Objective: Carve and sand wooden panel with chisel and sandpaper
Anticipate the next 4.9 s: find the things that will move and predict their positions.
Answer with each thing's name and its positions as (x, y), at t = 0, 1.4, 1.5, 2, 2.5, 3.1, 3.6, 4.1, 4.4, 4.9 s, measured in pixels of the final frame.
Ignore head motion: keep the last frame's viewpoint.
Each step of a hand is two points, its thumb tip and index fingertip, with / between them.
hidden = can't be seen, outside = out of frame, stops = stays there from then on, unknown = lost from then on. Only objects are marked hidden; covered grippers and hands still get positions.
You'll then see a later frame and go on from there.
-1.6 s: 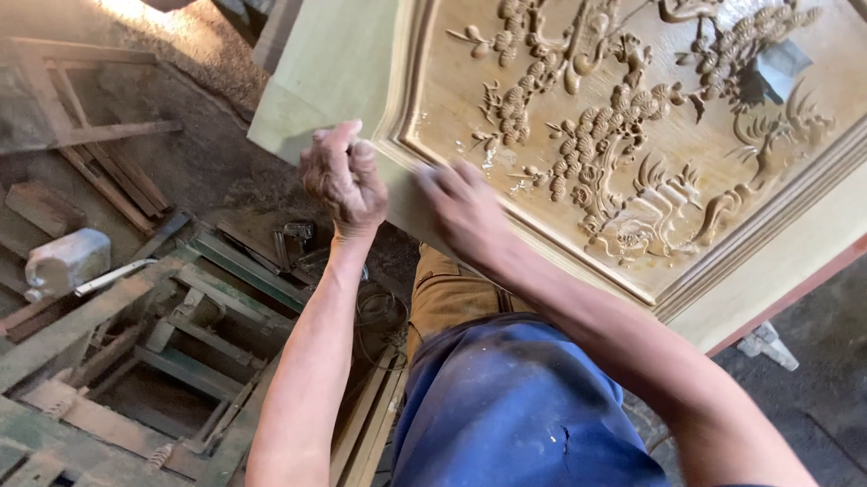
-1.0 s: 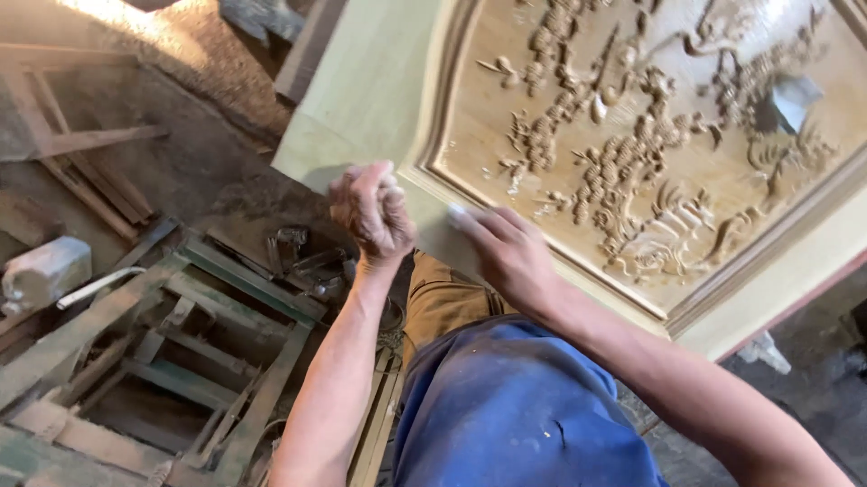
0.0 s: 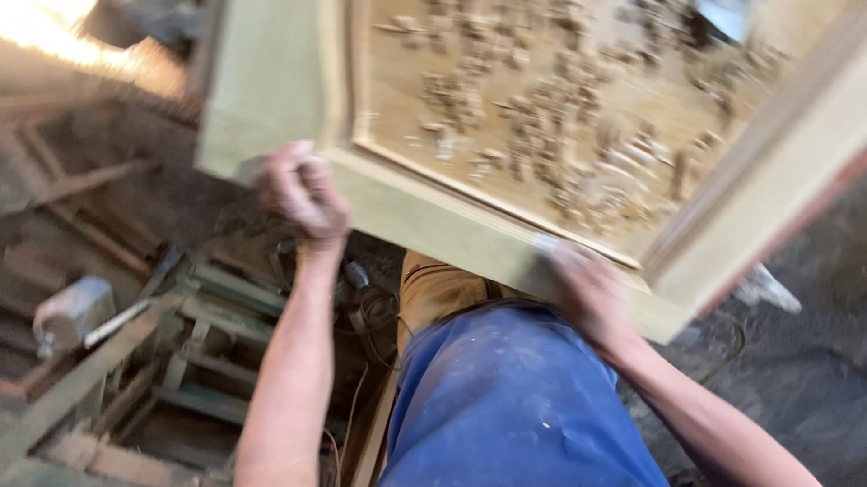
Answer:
small folded blue-grey sandpaper: (545, 245) (704, 267) (692, 259) (866, 53) (841, 44) (697, 239) (847, 41) (827, 61) (715, 209) outside
left hand: (314, 162)/(311, 147) (348, 160)/(340, 165) (349, 155)/(344, 162) (348, 150)/(339, 158) (356, 147)/(353, 147) (363, 146)/(355, 147) (361, 144)/(352, 142) (359, 147)/(350, 146) (368, 150)/(356, 148) (354, 148)/(346, 146)
right hand: (558, 275)/(539, 255) (709, 262)/(732, 254) (696, 256)/(716, 249) (855, 65)/(834, 73) (851, 58)/(827, 76) (708, 231)/(702, 231) (835, 59)/(807, 80) (825, 75)/(810, 94) (722, 215)/(709, 227) outside/(865, 35)

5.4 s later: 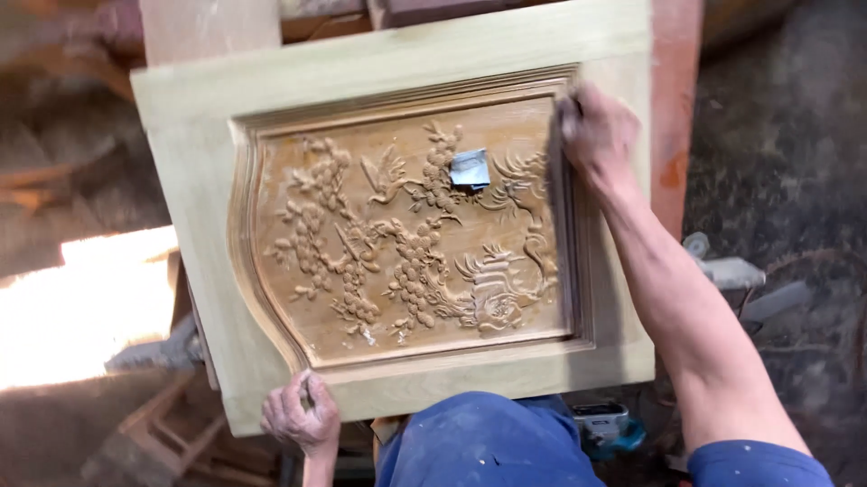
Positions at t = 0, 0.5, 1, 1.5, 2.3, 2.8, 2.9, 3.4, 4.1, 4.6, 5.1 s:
small folded blue-grey sandpaper: (566, 95) (361, 343) (311, 386) (327, 387) (313, 378) (320, 387) (317, 387) (318, 393) (281, 371) (293, 343) (259, 263)
left hand: (309, 378)/(304, 374) (353, 373)/(344, 347) (311, 406)/(314, 379) (321, 404)/(323, 390) (307, 390)/(302, 362) (289, 416)/(291, 405) (291, 420)/(292, 408) (304, 426)/(299, 418) (273, 380)/(266, 363) (296, 354)/(296, 342) (264, 276)/(266, 274)
right hand: (576, 102)/(573, 120) (378, 330)/(380, 325) (318, 376)/(319, 365) (318, 394)/(322, 360) (331, 381)/(334, 352) (339, 381)/(344, 349) (335, 388)/(343, 349) (335, 397)/(340, 369) (299, 376)/(299, 364) (397, 197)/(394, 195) (397, 204)/(394, 199)

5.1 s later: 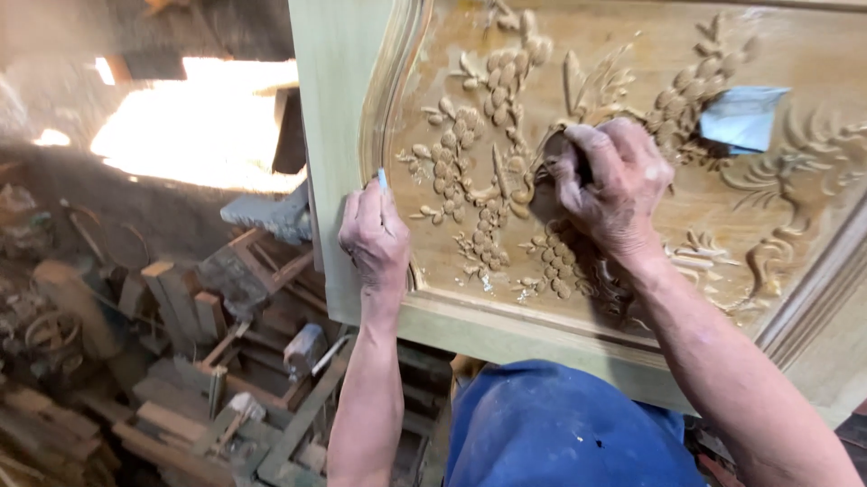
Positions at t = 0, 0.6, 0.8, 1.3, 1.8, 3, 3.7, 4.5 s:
small folded blue-grey sandpaper: (382, 180) (428, 279) (412, 253) (414, 298) (419, 262) (408, 227) (403, 101) (447, 13)
left hand: (385, 198)/(386, 193) (422, 274)/(427, 262) (413, 265)/(409, 245) (412, 308)/(411, 290) (412, 270)/(414, 279) (399, 244)/(399, 243) (393, 109)/(388, 114) (419, 37)/(412, 46)
right hand: (574, 143)/(573, 136) (571, 151)/(570, 144) (570, 147)/(572, 139) (575, 148)/(577, 138) (573, 147)/(577, 139) (568, 153)/(572, 147) (573, 149)/(575, 143) (594, 149)/(594, 143)

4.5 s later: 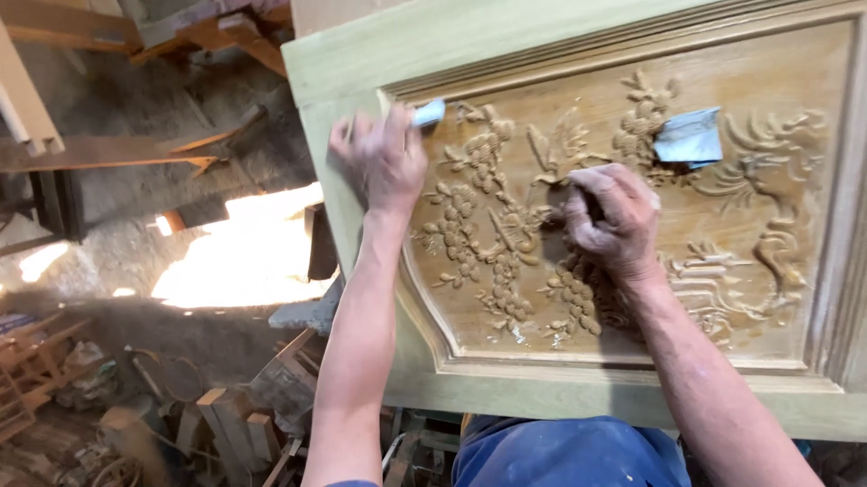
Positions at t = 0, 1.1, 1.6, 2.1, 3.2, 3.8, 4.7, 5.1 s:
small folded blue-grey sandpaper: (428, 114) (405, 188) (427, 146) (406, 129) (416, 147) (431, 278) (416, 316) (381, 209)
left hand: (410, 136)/(406, 143) (389, 202)/(402, 214) (419, 166)/(422, 158) (396, 158)/(401, 135) (398, 178)/(407, 151) (431, 279)/(418, 269) (424, 327)/(427, 334) (377, 233)/(380, 236)

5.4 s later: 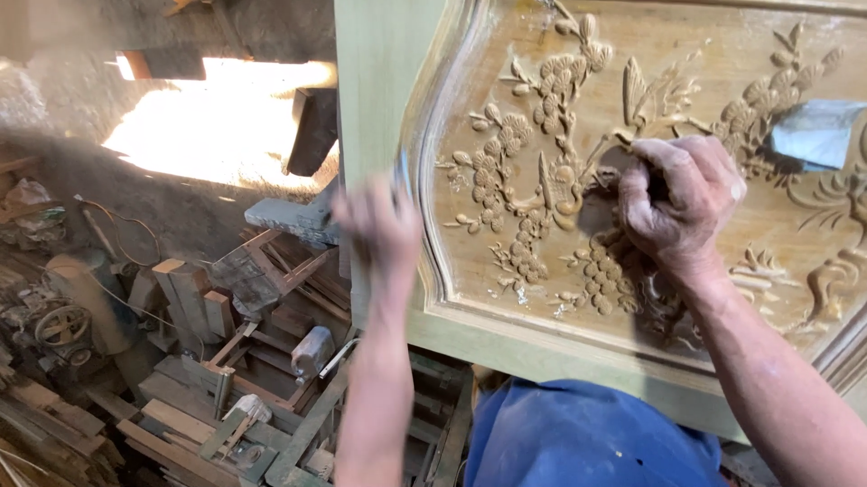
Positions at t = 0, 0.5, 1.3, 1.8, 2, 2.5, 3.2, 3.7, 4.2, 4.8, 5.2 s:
small folded blue-grey sandpaper: (402, 172) (402, 194) (422, 58) (425, 71) (448, 19) (456, 27) outside (444, 43) (396, 182) (432, 271) (427, 271)
left hand: (396, 181)/(400, 188) (397, 219)/(394, 229) (405, 90)/(404, 96) (396, 89)/(408, 91) (422, 25)/(426, 43) (419, 37)/(413, 52) outside/(439, 13) (422, 66)/(421, 66) (401, 185)/(389, 191) (426, 273)/(427, 287) (422, 271)/(420, 295)
right hand: (645, 155)/(637, 145) (645, 156)/(639, 145) (647, 146)/(643, 138) (680, 146)/(681, 128) (669, 149)/(675, 126) (673, 142)/(677, 122) (676, 139)/(678, 120) (679, 142)/(682, 122) (663, 142)/(666, 135) (659, 144)/(659, 131) (656, 148)/(655, 137)

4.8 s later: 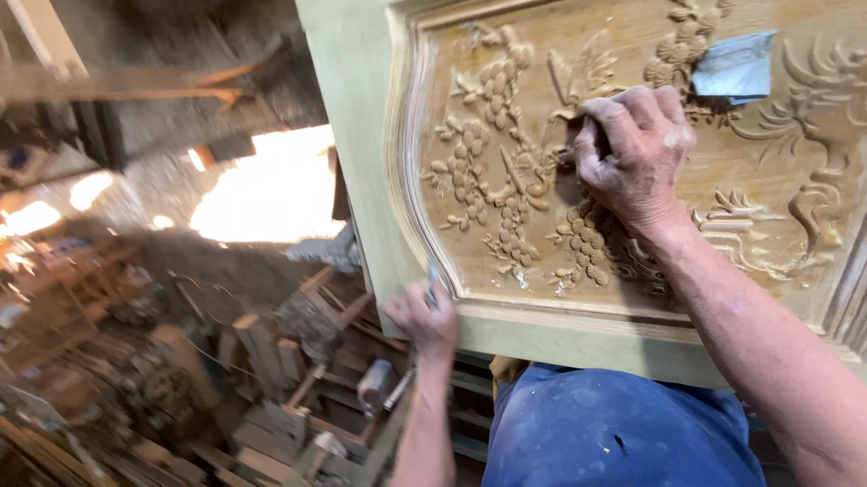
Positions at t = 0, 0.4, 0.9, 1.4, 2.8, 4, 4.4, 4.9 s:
small folded blue-grey sandpaper: (432, 275) (427, 275) (390, 201) (418, 222) (419, 241) (395, 179) (402, 203) (403, 145)
left hand: (428, 277)/(430, 290) (423, 276)/(424, 297) (391, 223)/(395, 240) (406, 233)/(410, 241) (421, 248)/(419, 255) (391, 201)/(402, 216) (404, 226)/(417, 244) (392, 165)/(395, 161)

